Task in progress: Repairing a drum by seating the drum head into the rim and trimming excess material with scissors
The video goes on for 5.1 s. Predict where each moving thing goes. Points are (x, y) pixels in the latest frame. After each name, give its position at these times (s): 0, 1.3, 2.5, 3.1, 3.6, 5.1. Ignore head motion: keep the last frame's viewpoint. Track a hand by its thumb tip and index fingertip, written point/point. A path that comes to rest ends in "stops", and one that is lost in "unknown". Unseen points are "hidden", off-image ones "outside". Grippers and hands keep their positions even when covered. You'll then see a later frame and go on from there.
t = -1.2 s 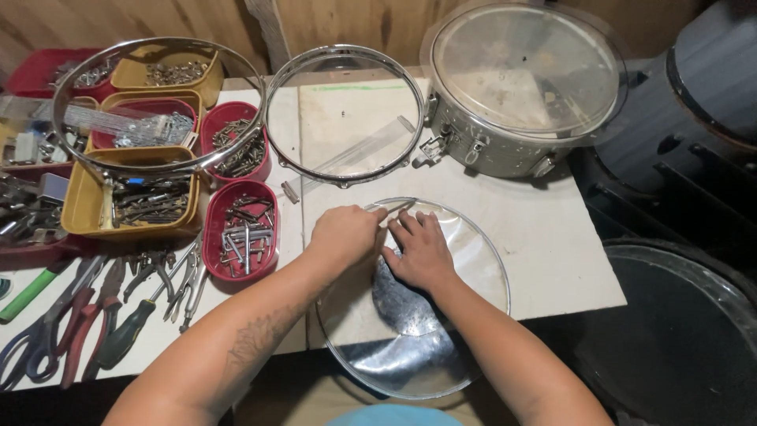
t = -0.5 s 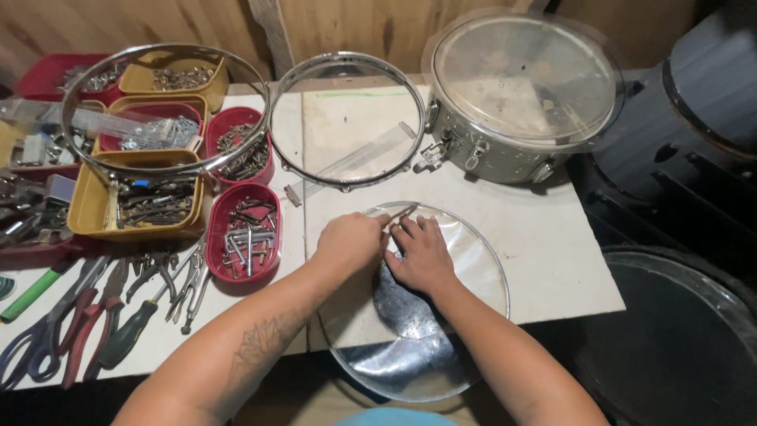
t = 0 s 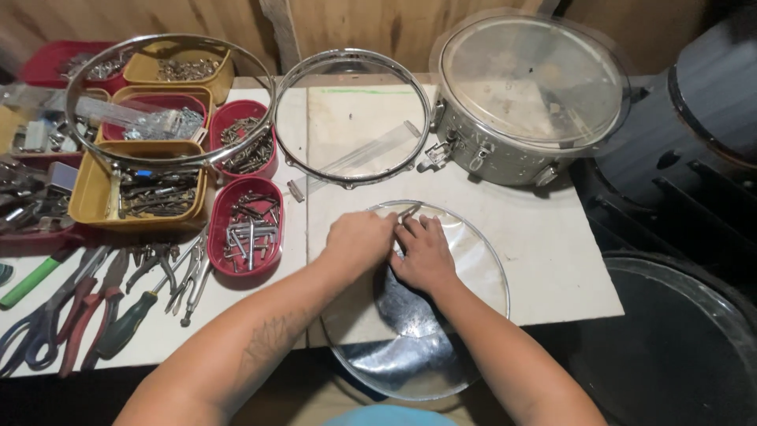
red-handled cutting tool: (400, 217) (397, 218) (393, 210) (399, 215) (401, 215) (383, 217)
clear drum head with metal edge: (414, 301) (415, 302) (426, 301) stops
left hand: (386, 233)/(390, 225) (388, 232)/(389, 223) (376, 223)/(381, 212) (391, 229)/(385, 220) (393, 226)/(388, 220) (365, 236)/(369, 221)

